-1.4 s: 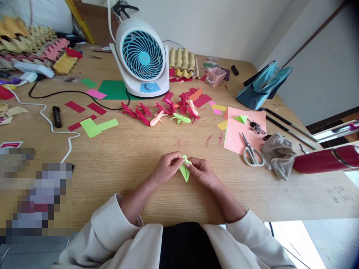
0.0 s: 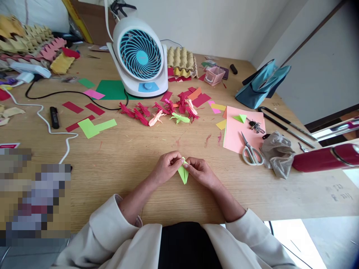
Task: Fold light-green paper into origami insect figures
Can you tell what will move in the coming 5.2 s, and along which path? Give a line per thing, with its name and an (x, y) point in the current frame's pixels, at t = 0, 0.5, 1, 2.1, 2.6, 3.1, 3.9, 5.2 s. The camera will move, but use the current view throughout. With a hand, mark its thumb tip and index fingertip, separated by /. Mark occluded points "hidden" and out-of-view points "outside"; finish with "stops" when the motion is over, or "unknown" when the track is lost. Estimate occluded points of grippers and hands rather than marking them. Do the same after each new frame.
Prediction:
light-green folded origami paper: (183, 172) (182, 165) (182, 164) (183, 165) (183, 169) (184, 169) (184, 166) (184, 166)
right hand: (183, 164)/(188, 173) (183, 164)/(188, 172) (184, 164)/(188, 171) (182, 165)/(187, 169) (182, 165)/(185, 170) (182, 164)/(185, 167) stops

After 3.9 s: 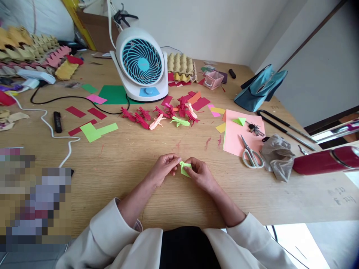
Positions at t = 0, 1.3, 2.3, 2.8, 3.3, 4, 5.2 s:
light-green folded origami paper: (185, 169) (184, 169) (184, 169) (186, 167) (187, 166) (186, 166) (192, 164)
right hand: (184, 168)/(186, 169) (184, 168)/(186, 170) (184, 168)/(185, 169) (186, 165)/(187, 166) (186, 165)/(187, 166) (184, 165)/(186, 167) (195, 165)/(193, 166)

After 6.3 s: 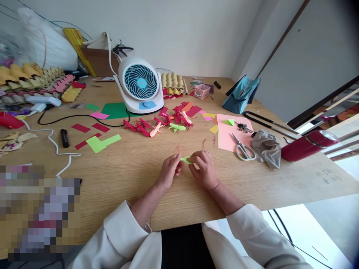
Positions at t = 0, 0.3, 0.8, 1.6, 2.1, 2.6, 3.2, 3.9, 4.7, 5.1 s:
light-green folded origami paper: (186, 160) (186, 159) (181, 161) (182, 163) (182, 168) stops
left hand: (182, 155)/(181, 165) (187, 158)/(184, 158) (182, 155)/(179, 156) (184, 155)/(182, 153) (177, 171)/(187, 163) (178, 169)/(182, 167) (180, 171)/(185, 170) stops
right hand: (191, 161)/(188, 162) (184, 161)/(188, 162) (185, 162)/(183, 158) (185, 160)/(184, 160) (185, 165)/(185, 165) (186, 164)/(186, 167) (186, 162)/(185, 158) (195, 168)/(189, 168) (193, 172)/(185, 166) (193, 172)/(185, 166)

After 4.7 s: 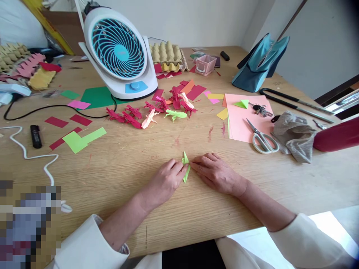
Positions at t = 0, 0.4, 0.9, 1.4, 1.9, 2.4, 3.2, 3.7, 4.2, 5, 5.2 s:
left hand: (182, 175)/(188, 167) (182, 174)/(188, 168) (182, 175)/(188, 169) (180, 174)/(186, 170) (177, 172)/(188, 165) (179, 168)/(183, 168) (180, 164)/(180, 166) (178, 174)/(185, 166) (179, 179)/(185, 165) (175, 181)/(185, 167) (175, 179)/(184, 167)

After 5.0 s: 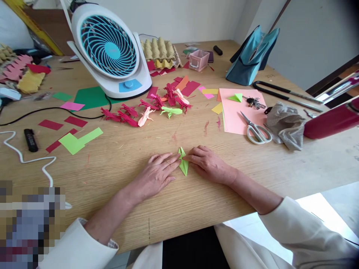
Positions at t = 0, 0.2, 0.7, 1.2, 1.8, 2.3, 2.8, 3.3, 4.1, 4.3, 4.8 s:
right hand: (192, 164)/(181, 159) (193, 166)/(180, 161) (194, 168)/(179, 164) (194, 172)/(180, 166) (195, 173)/(180, 167) (194, 171)/(179, 165) (195, 176)/(181, 170) (201, 181)/(184, 176) (196, 167)/(181, 160) stops

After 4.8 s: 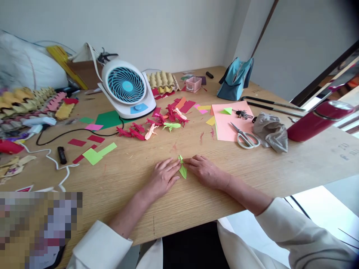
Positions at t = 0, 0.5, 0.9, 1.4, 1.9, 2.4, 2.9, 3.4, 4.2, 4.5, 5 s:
light-green folded origami paper: (182, 167) (183, 167) (181, 160) (176, 157) (180, 159) (180, 162) (180, 162) (178, 162) (177, 158) (175, 158) (173, 159)
left hand: (178, 176)/(182, 165) (179, 164)/(178, 165) (179, 156)/(177, 156) (175, 156)/(171, 162) (176, 158)/(173, 163) (175, 161)/(173, 165) (175, 160)/(173, 164) (173, 159)/(172, 163) (179, 160)/(176, 164) stops
right hand: (191, 171)/(181, 166) (192, 171)/(181, 169) (178, 157)/(182, 156) (175, 154)/(178, 156) (175, 154)/(181, 157) (176, 159)/(180, 160) (175, 159)/(178, 160) (175, 158)/(179, 160) (176, 157)/(182, 158) stops

